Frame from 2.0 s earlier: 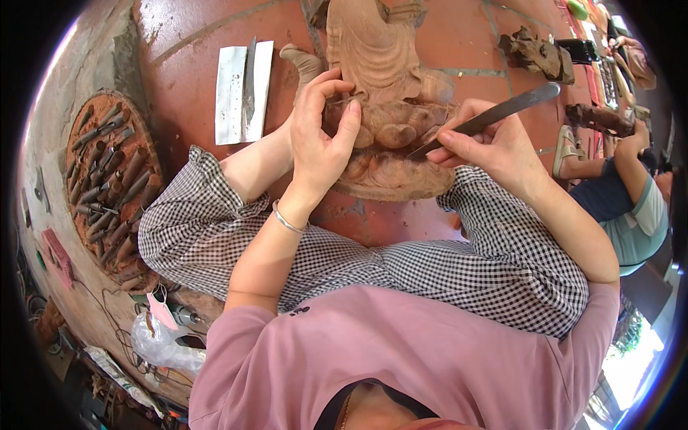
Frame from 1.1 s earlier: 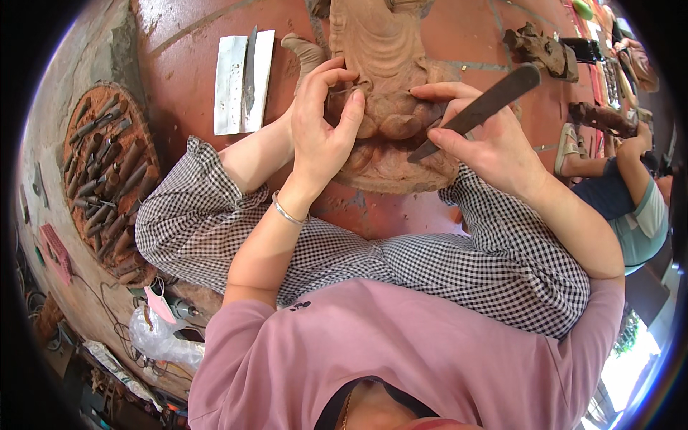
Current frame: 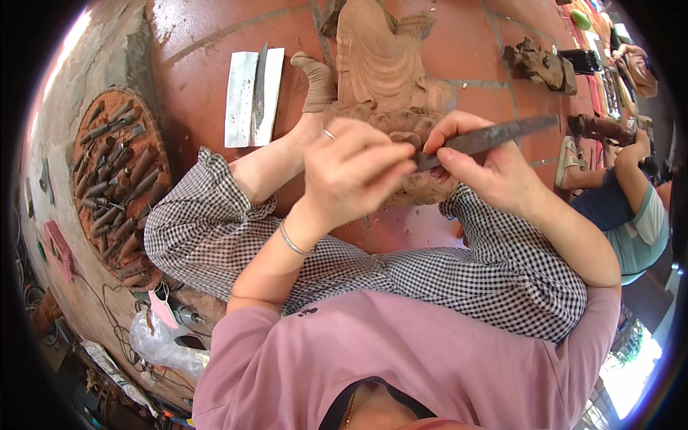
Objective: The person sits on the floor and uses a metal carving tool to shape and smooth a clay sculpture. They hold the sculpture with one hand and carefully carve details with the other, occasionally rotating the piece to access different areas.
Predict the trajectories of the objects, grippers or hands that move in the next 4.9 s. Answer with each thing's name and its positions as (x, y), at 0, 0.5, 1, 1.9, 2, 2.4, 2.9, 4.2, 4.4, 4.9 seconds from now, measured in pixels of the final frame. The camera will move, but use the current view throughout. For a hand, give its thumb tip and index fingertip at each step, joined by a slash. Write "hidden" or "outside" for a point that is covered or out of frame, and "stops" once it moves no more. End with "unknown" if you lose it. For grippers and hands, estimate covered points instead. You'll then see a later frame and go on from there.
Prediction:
flat metal carving blade: (478, 141) (472, 154) (464, 148) (359, 124) (360, 118) (366, 118) stops
light brown robed statue on lotus base: (385, 86) (384, 83) (381, 84) (423, 76) stops
left hand: (402, 168)/(400, 153) (408, 173)/(403, 129) (409, 174)/(403, 132) (382, 169)/(372, 160) (379, 164)/(367, 160) (378, 167)/(364, 167) (381, 164)/(363, 169) (377, 163)/(359, 167) stops
right hand: (438, 158)/(433, 155) (434, 167)/(430, 156) (431, 166)/(424, 159) (392, 161)/(373, 144) (389, 159)/(371, 143) (392, 163)/(372, 144) (390, 165)/(393, 154) (390, 166)/(390, 153) stops

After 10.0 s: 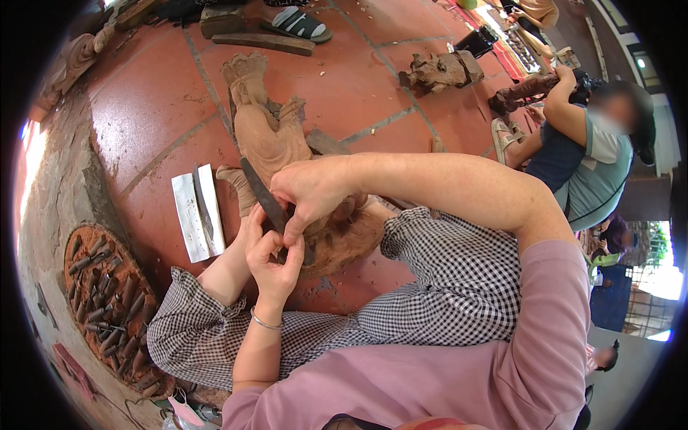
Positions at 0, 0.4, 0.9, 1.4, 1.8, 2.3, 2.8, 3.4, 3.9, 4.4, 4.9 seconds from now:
left hand: (298, 238)/(287, 247) (298, 238)/(287, 245) (295, 236)/(287, 243) (293, 234)/(286, 241) (295, 235)/(286, 244) (294, 234)/(287, 233) (290, 235)/(284, 241) stops
right hand: (293, 244)/(295, 230) (290, 242)/(294, 228) (288, 240)/(293, 224) (285, 240)/(291, 222) (278, 235)/(271, 221) (274, 235)/(273, 223) (271, 232)/(272, 221) stops

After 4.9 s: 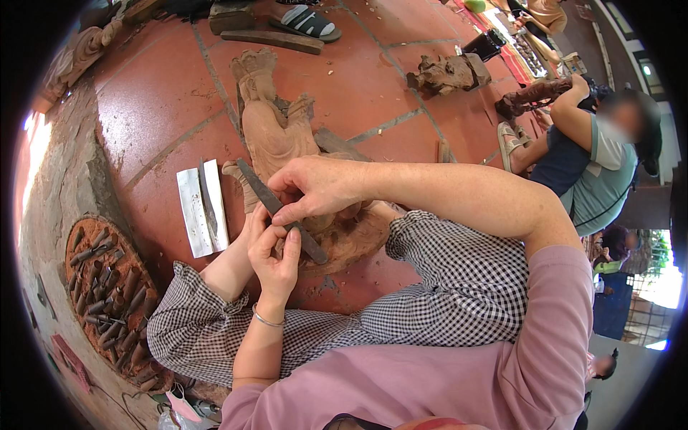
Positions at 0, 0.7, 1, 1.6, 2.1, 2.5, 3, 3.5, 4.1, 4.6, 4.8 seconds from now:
flat metal carving blade: (281, 213) (281, 213) (282, 214) (281, 213) (281, 219) (281, 218) (282, 215) (283, 216) (285, 219) (255, 213) (237, 211)
left hand: (296, 232)/(290, 237) (295, 232)/(290, 236) (298, 231)/(290, 237) (300, 230)/(290, 236) (290, 232)/(288, 242) (290, 230)/(289, 242) (299, 230)/(291, 238) (300, 230)/(291, 240) (302, 231)/(291, 238) (278, 218)/(276, 228) (265, 215)/(264, 215)
right hand: (275, 225)/(278, 218) (276, 226)/(278, 217) (277, 229)/(279, 218) (273, 226)/(279, 219) (268, 201)/(283, 208) (270, 201)/(289, 205) (274, 220)/(288, 212) (275, 223)/(292, 213) (280, 226)/(280, 217) (277, 173)/(278, 180) (319, 144)/(315, 153)

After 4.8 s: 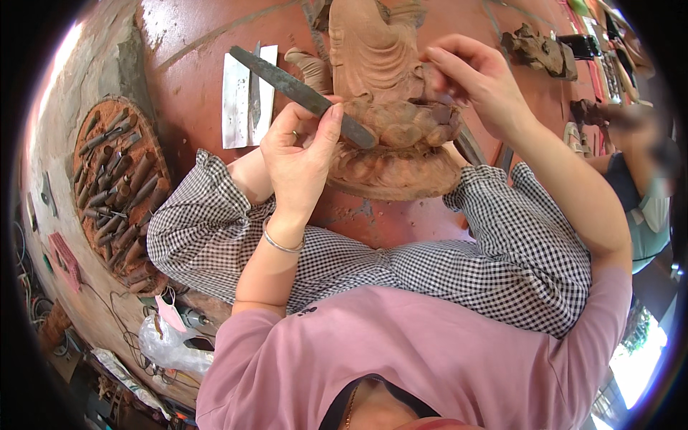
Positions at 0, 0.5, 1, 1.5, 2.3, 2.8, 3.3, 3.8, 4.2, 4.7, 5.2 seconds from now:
flat metal carving blade: (304, 96) (382, 111) (356, 115) (352, 99) (371, 105) (356, 118) (364, 131) (376, 151) (388, 167) (444, 173) (517, 139)
left hand: (340, 110)/(337, 110) (400, 153)/(393, 142) (381, 145)/(377, 132) (369, 138)/(362, 128) (374, 141)/(369, 126) (370, 148)/(364, 118) (376, 154)/(370, 130) (386, 173)/(385, 147) (399, 187)/(396, 171) (409, 198)/(405, 193) (467, 236)/(463, 169)
right hand: (433, 53)/(421, 62) (409, 174)/(396, 145) (386, 161)/(371, 139) (373, 157)/(363, 132) (406, 138)/(388, 111) (479, 92)/(461, 89) (492, 138)/(480, 113) (626, 103)/(619, 79) (447, 229)/(426, 179) (422, 210)/(390, 166) (465, 149)/(474, 144)

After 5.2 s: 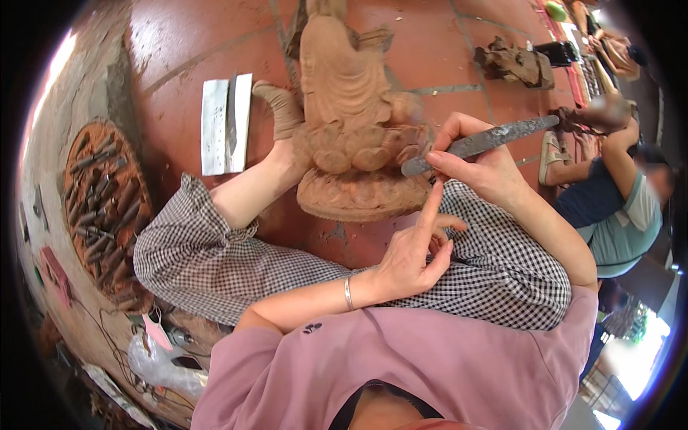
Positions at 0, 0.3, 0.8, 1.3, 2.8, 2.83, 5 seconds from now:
flat metal carving blade: (479, 142) (452, 154) (443, 157) (443, 157) (448, 142) (448, 145) (441, 131)
left hand: (444, 245)/(431, 179) (433, 245)/(405, 180) (431, 241)/(388, 178) (434, 247)/(394, 180) (435, 239)/(402, 169) (434, 240)/(402, 170) (449, 235)/(411, 157)
right hand: (429, 158)/(438, 153) (410, 172)/(416, 164) (405, 183)/(418, 163) (411, 178)/(421, 168) (415, 170)/(420, 161) (416, 170)/(421, 161) (416, 155)/(419, 147)

